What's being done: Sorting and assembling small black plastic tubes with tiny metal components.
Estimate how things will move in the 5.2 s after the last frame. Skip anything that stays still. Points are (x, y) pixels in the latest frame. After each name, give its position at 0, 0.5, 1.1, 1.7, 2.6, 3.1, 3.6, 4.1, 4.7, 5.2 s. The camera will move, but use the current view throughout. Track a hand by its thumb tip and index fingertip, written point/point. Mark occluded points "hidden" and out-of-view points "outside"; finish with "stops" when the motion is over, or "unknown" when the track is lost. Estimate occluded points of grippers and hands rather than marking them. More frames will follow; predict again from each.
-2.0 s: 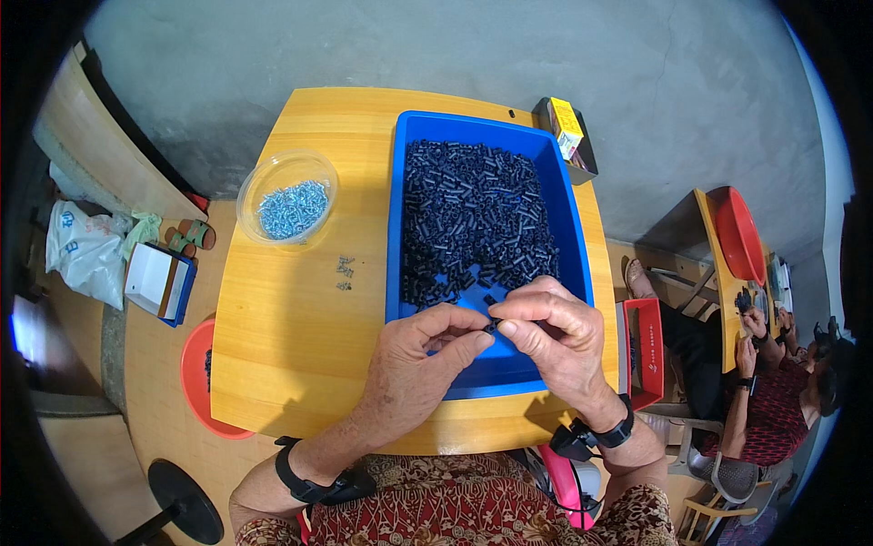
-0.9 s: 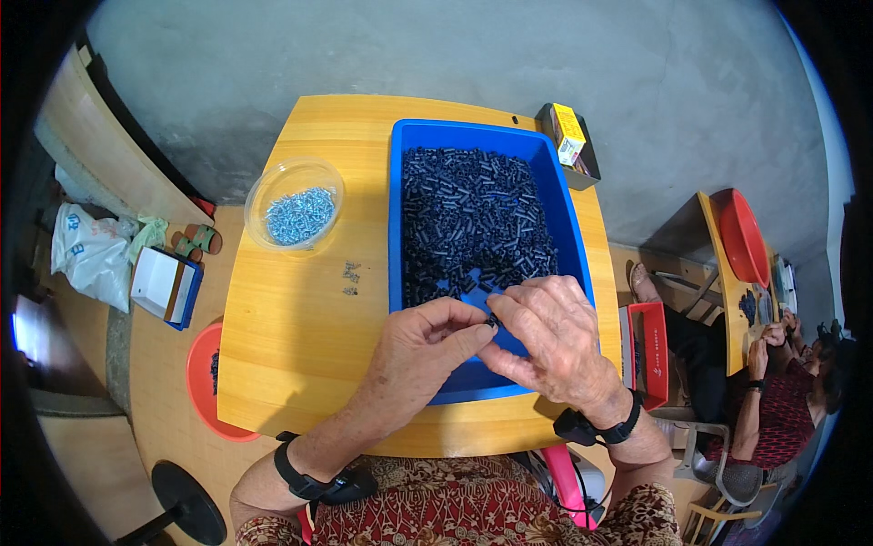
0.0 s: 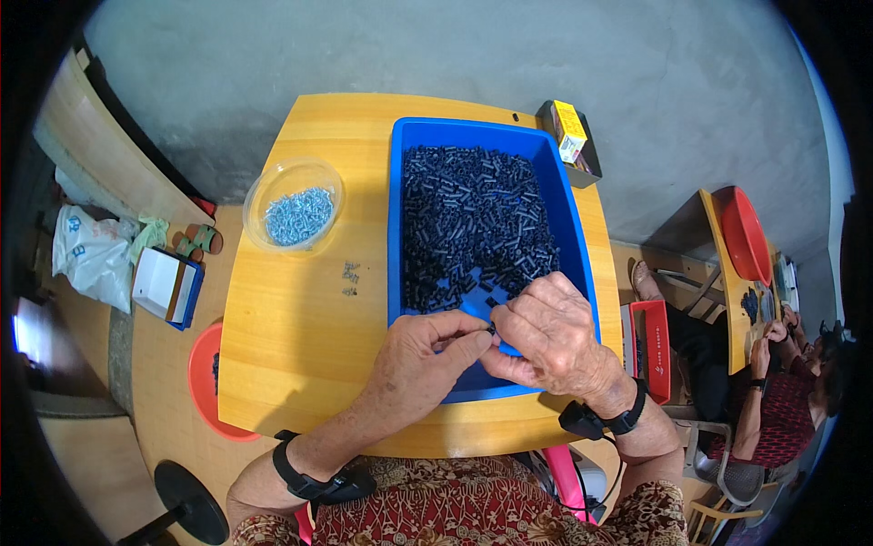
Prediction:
small black plastic tube: (491, 329) (499, 333) (496, 328) (495, 337) (241, 294) hidden hidden hidden hidden hidden
small black plastic tube: hidden hidden hidden hidden hidden hidden hidden hidden (475, 339) (447, 334)
left hand: (485, 340)/(490, 345) (487, 335)/(494, 342) (483, 330)/(491, 336) (489, 346)/(493, 346) (236, 306)/(241, 289) (189, 378)/(188, 371) (219, 332)/(223, 324) (296, 344)/(301, 338) (436, 340)/(443, 325) (435, 338)/(442, 317)
right hand: (489, 341)/(506, 333) (489, 341)/(502, 312) (491, 338)/(506, 312) (493, 348)/(510, 338) (542, 309)/(541, 296) (547, 318)/(553, 304) (559, 316)/(564, 303) (507, 326)/(502, 305) (478, 354)/(484, 331) (455, 353)/(456, 333)

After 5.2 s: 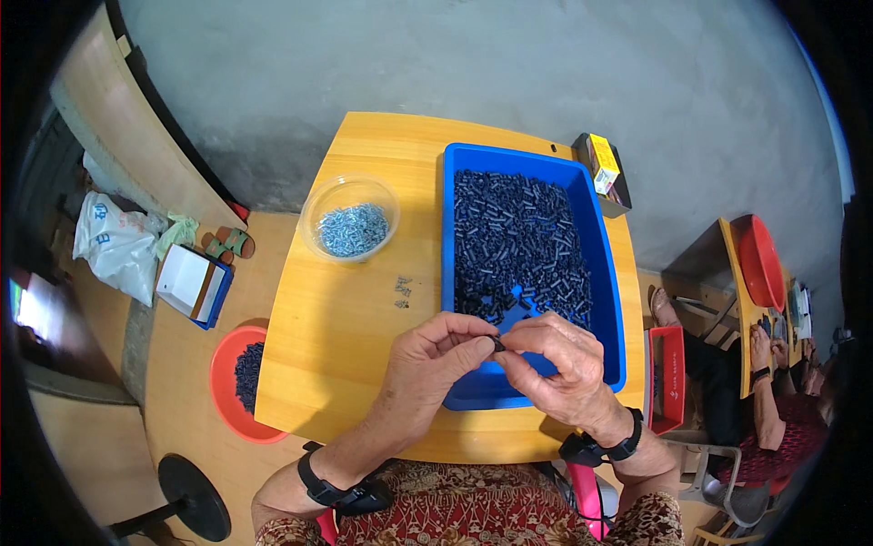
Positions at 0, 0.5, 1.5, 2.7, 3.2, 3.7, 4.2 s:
small black plastic tube: (496, 344) (488, 346) (450, 352) (370, 324) (370, 323) (401, 334) (446, 346)
tiny metal spring: hidden hidden hidden hidden hidden (413, 325) (455, 337)
left hand: (486, 347)/(491, 329) (479, 352)/(487, 336) (448, 361)/(458, 357) (366, 330)/(374, 324) (366, 328)/(373, 323) (396, 343)/(403, 333) (441, 357)/(443, 344)
right hand: (502, 361)/(506, 342) (492, 360)/(496, 342) (458, 373)/(459, 354) (456, 312)/(450, 309) (445, 310)/(440, 306) (425, 333)/(419, 322) (465, 341)/(458, 332)

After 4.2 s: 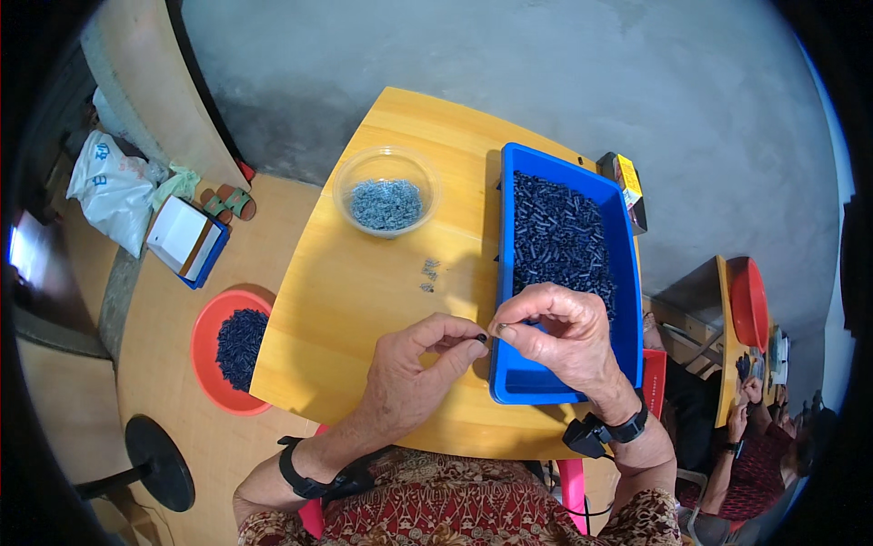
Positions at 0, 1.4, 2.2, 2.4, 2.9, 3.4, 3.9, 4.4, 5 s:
small black plastic tube: (482, 337) (512, 341) (510, 338) (509, 341) (510, 345) hidden hidden hidden hidden
tiny metal spring: (496, 329) (518, 336) (516, 333) (513, 337) hidden hidden hidden hidden hidden
left hand: (476, 348)/(478, 335) (510, 352)/(509, 338) (508, 346)/(506, 336) (505, 349)/(503, 339) (502, 352)/(499, 341) (493, 351)/(504, 344) (492, 357)/(500, 350) (488, 356)/(498, 350) (488, 368)/(497, 361)
right hand: (505, 335)/(500, 324) (524, 339)/(523, 334) (522, 335)/(522, 331) (517, 339)/(520, 332) (514, 348)/(523, 340) (498, 366)/(508, 341) (496, 368)/(509, 346) (498, 370)/(509, 346) (496, 381)/(506, 365)

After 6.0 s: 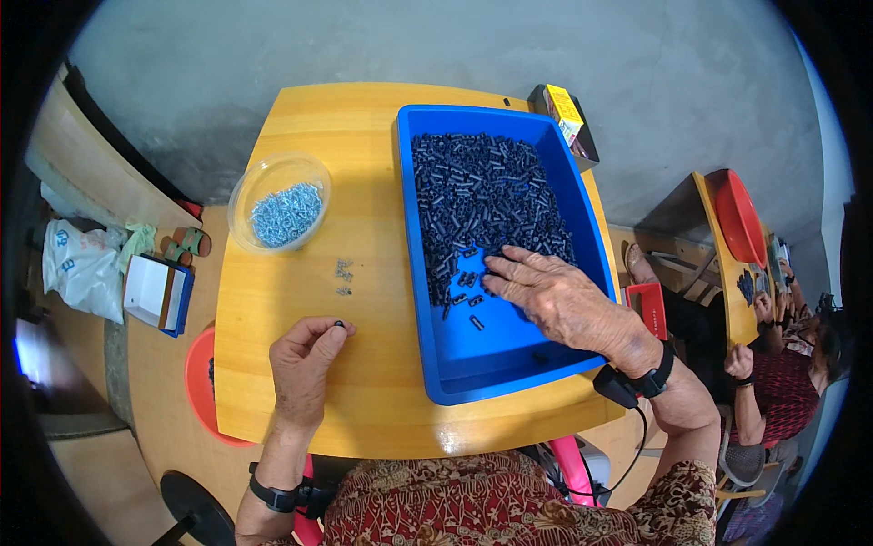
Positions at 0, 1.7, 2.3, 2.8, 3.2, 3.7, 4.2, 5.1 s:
small black plastic tube: (338, 324) (337, 334) (336, 332) (358, 335) (464, 334) (467, 326) (481, 331) (483, 336)
small black plastic insert: hidden hidden (520, 281) (518, 291) (489, 319) (494, 316) (499, 322) (488, 332)
left hand: (341, 331)/(344, 327) (339, 341)/(340, 335) (339, 339)/(337, 332) (360, 343)/(362, 338) (465, 349)/(470, 324) (467, 338)/(472, 321) (477, 342)/(479, 326) (478, 350)/(476, 335)
right hand: (524, 304)/(493, 277) (562, 275)/(555, 258) (531, 291)/(528, 277) (524, 304)/(529, 292) (502, 330)/(490, 311) (501, 320)/(494, 307) (507, 327)/(503, 312) (494, 339)/(501, 327)

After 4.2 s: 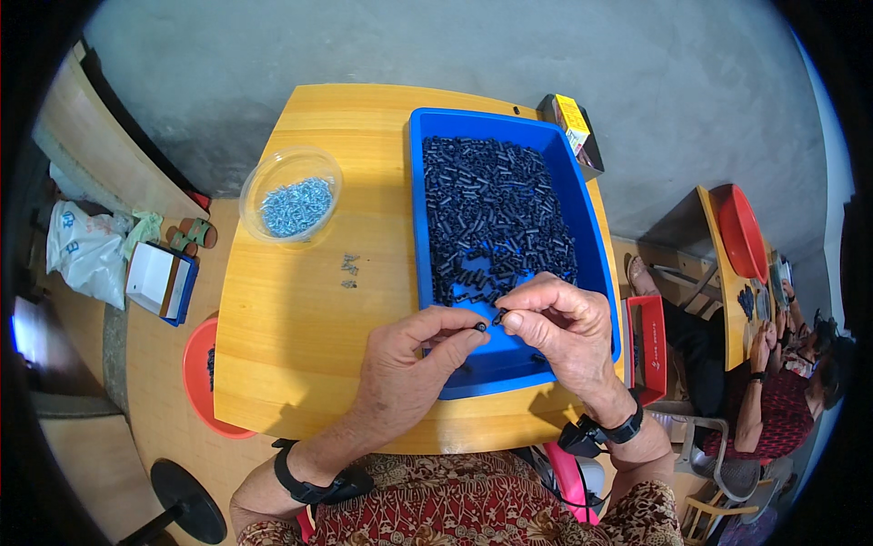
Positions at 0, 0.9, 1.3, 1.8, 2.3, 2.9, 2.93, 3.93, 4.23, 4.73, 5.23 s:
small black plastic tube: (480, 326) (482, 330) (480, 336) (482, 329) (475, 327) (478, 336) (476, 336) (450, 340) (196, 330) hidden hidden
small black plastic insert: (498, 317) (487, 326) (483, 333) hidden hidden hidden hidden hidden hidden hidden hidden
left hand: (476, 337)/(478, 322) (477, 345)/(476, 330) (479, 348)/(477, 337) (477, 339)/(485, 329) (469, 338)/(477, 333) (467, 347)/(479, 343) (467, 347)/(479, 343) (440, 348)/(452, 342) (196, 338)/(204, 333) (194, 378)/(193, 369) (235, 376)/(229, 352)
right hand: (506, 323)/(502, 308) (493, 334)/(500, 322) (486, 343)/(490, 327) (476, 349)/(485, 314) (474, 344)/(479, 310) (473, 352)/(480, 318) (473, 352)/(480, 319) (455, 356)/(459, 331) (510, 335)/(505, 314) (506, 374)/(498, 365) (482, 454)/(465, 425)

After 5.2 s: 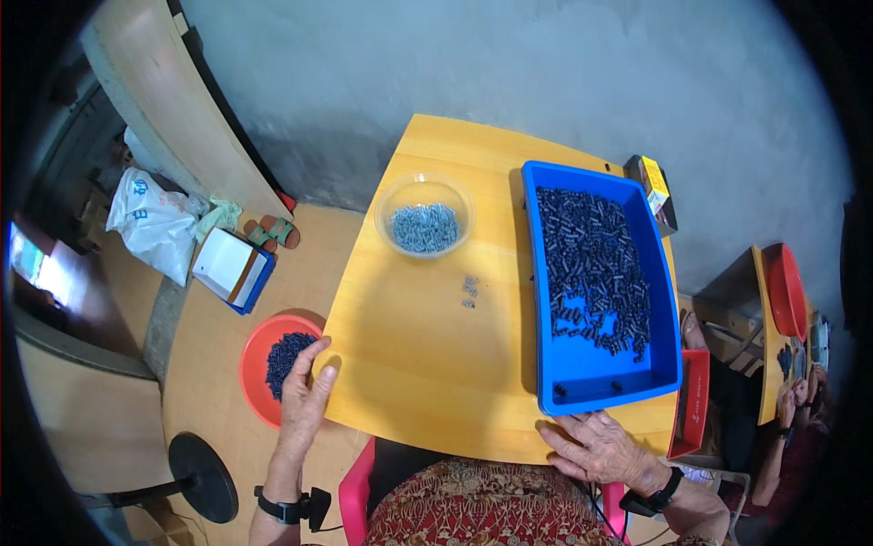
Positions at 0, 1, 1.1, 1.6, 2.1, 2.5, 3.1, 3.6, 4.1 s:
left hand: (331, 367)/(325, 345) (367, 374)/(337, 337) (368, 375)/(338, 339) (373, 376)/(344, 341) (374, 374)/(342, 339) (372, 366)/(341, 337) (364, 373)/(338, 343) (342, 376)/(325, 346) (330, 372)/(316, 342)
right hand: (555, 463)/(547, 433) (583, 458)/(570, 421) (584, 458)/(572, 420) (577, 451)/(575, 409) (574, 447)/(575, 412) (566, 445)/(562, 406) (552, 457)/(554, 420) (543, 468)/(530, 430) (535, 465)/(519, 427)

